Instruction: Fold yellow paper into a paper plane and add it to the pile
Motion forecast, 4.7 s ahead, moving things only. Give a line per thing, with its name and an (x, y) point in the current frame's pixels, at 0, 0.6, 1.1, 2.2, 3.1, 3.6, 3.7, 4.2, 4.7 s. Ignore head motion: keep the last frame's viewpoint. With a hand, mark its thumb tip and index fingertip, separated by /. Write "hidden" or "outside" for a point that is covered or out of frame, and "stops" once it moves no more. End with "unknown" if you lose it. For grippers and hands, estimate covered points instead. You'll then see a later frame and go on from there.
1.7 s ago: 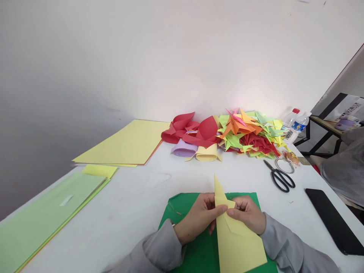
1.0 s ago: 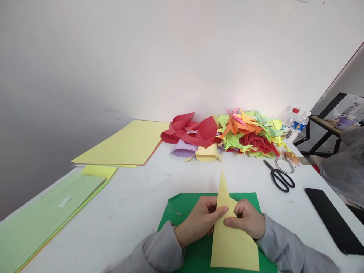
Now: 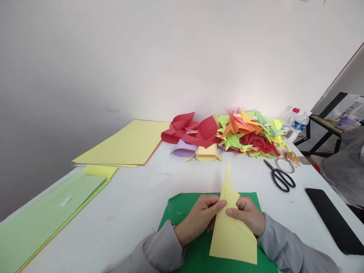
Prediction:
folded yellow paper: (232, 223) (238, 206) (233, 222) (219, 202) (227, 221) (227, 221) (222, 212) (220, 207) (217, 199)
left hand: (229, 202)/(221, 217) (230, 201)/(214, 220) (231, 206)/(226, 215) (217, 186)/(216, 190) (230, 203)/(230, 211) (228, 201)/(226, 208) (225, 197)/(223, 204) (220, 189)/(219, 194) (219, 188)/(216, 187)
right hand: (229, 211)/(224, 217) (237, 189)/(235, 195) (229, 211)/(228, 218) (233, 198)/(231, 210) (229, 206)/(235, 215) (227, 211)/(240, 215) (227, 212)/(241, 215) (230, 206)/(246, 213) (234, 196)/(237, 212)

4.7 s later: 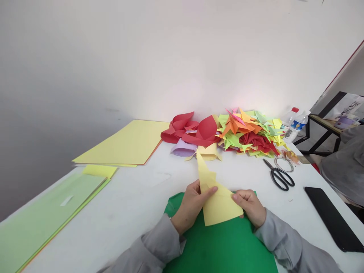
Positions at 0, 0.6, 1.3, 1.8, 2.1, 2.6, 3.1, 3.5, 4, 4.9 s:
folded yellow paper: (216, 198) (217, 199) (218, 201) (222, 186) (228, 179) (228, 181) (222, 193) (231, 193) (229, 194) (234, 189)
left hand: (218, 187)/(216, 186) (219, 189)/(217, 188) (222, 189)/(217, 188) (225, 193)/(223, 189) (227, 196)/(220, 199) (228, 202)/(219, 211) (211, 177)/(208, 177) (216, 185)/(213, 186) (223, 196)/(221, 194) (221, 201)/(222, 208)
right hand: (233, 195)/(237, 210) (236, 191)/(238, 211) (232, 194)/(235, 205) (237, 186)/(237, 196) (242, 180)/(243, 191) (242, 180)/(242, 190) (236, 187)/(233, 191) (243, 179)/(244, 176) (232, 197)/(232, 195) (230, 203)/(228, 205)

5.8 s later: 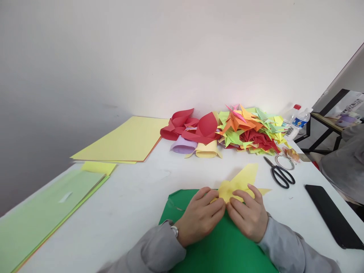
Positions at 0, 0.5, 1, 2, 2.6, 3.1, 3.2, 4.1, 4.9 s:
folded yellow paper: (235, 188) (234, 187) (236, 183) (237, 181) (233, 193) (233, 195) (233, 195) (232, 199) (232, 201)
left hand: (222, 206)/(223, 212) (220, 204)/(218, 210) (219, 203)/(221, 205) (213, 189)/(218, 191) (218, 197)/(224, 202) (222, 198)/(221, 201) (222, 198)/(221, 201) (224, 202)/(222, 199) (223, 203)/(221, 202)
right hand: (232, 207)/(228, 209) (237, 200)/(239, 211) (236, 198)/(232, 200) (241, 192)/(236, 193) (237, 194)/(231, 192) (230, 196)/(228, 189) (231, 195)/(229, 190) (232, 202)/(231, 193) (236, 199)/(235, 194)

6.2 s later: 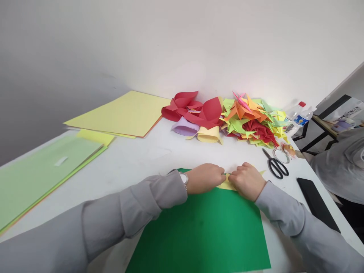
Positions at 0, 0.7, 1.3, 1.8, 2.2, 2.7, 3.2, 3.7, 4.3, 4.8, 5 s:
folded yellow paper: (230, 183) (238, 177) (238, 179) (236, 177) (237, 176) (236, 174) (236, 174) stops
left hand: (215, 180)/(215, 185) (220, 190)/(213, 194) (214, 188)/(211, 189) (214, 189)/(208, 194) (213, 194)/(207, 198) (212, 194)/(206, 200) (216, 190)/(211, 193) (216, 192)/(211, 199) (221, 193)/(215, 203) stops
right hand: (234, 182)/(234, 185) (230, 188)/(227, 185) (229, 193)/(224, 184) (228, 187)/(223, 182) (227, 188)/(222, 183) (227, 184)/(227, 187) (226, 185)/(226, 188) (228, 186)/(226, 187) (235, 186)/(230, 184) (236, 180)/(233, 182) (237, 181)/(233, 181)

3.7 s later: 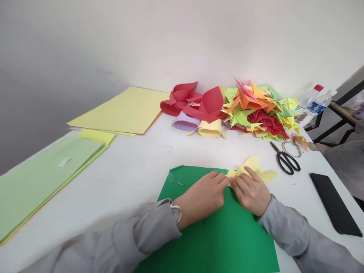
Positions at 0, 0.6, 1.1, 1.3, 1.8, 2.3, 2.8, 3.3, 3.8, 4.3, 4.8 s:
left hand: (221, 190)/(216, 197) (226, 191)/(219, 200) (224, 190)/(218, 200) (224, 189)/(218, 199) (227, 192)/(221, 199) (226, 191)/(222, 197) (224, 192)/(221, 197) (225, 189)/(223, 195) (226, 187)/(224, 193) (219, 180)/(222, 183) (219, 181)/(217, 184)
right hand: (233, 184)/(231, 184) (241, 184)/(235, 182) (242, 177)/(239, 179) (242, 179)/(238, 178) (251, 175)/(247, 174) (249, 189)/(240, 176) (238, 194)/(237, 181) (236, 188)/(236, 182) (236, 186)/(235, 185) (232, 185)/(232, 188) (231, 185)/(227, 180)

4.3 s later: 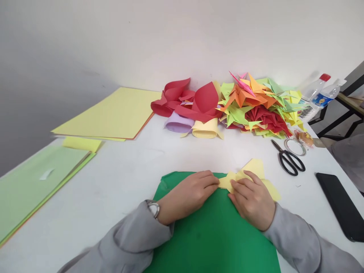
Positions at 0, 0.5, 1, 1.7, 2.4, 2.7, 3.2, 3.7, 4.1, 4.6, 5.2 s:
left hand: (215, 187)/(219, 189) (215, 187)/(214, 190) (213, 185)/(215, 184) (211, 183)/(213, 185) (200, 182)/(212, 184) (205, 180)/(209, 181) (209, 182)/(206, 185) (209, 184)/(204, 190) (202, 183)/(205, 185) (205, 185)/(204, 187) (204, 183)/(201, 187)
right hand: (230, 192)/(230, 194) (229, 191)/(225, 185) (229, 190)/(225, 185) (229, 191)/(227, 192) stops

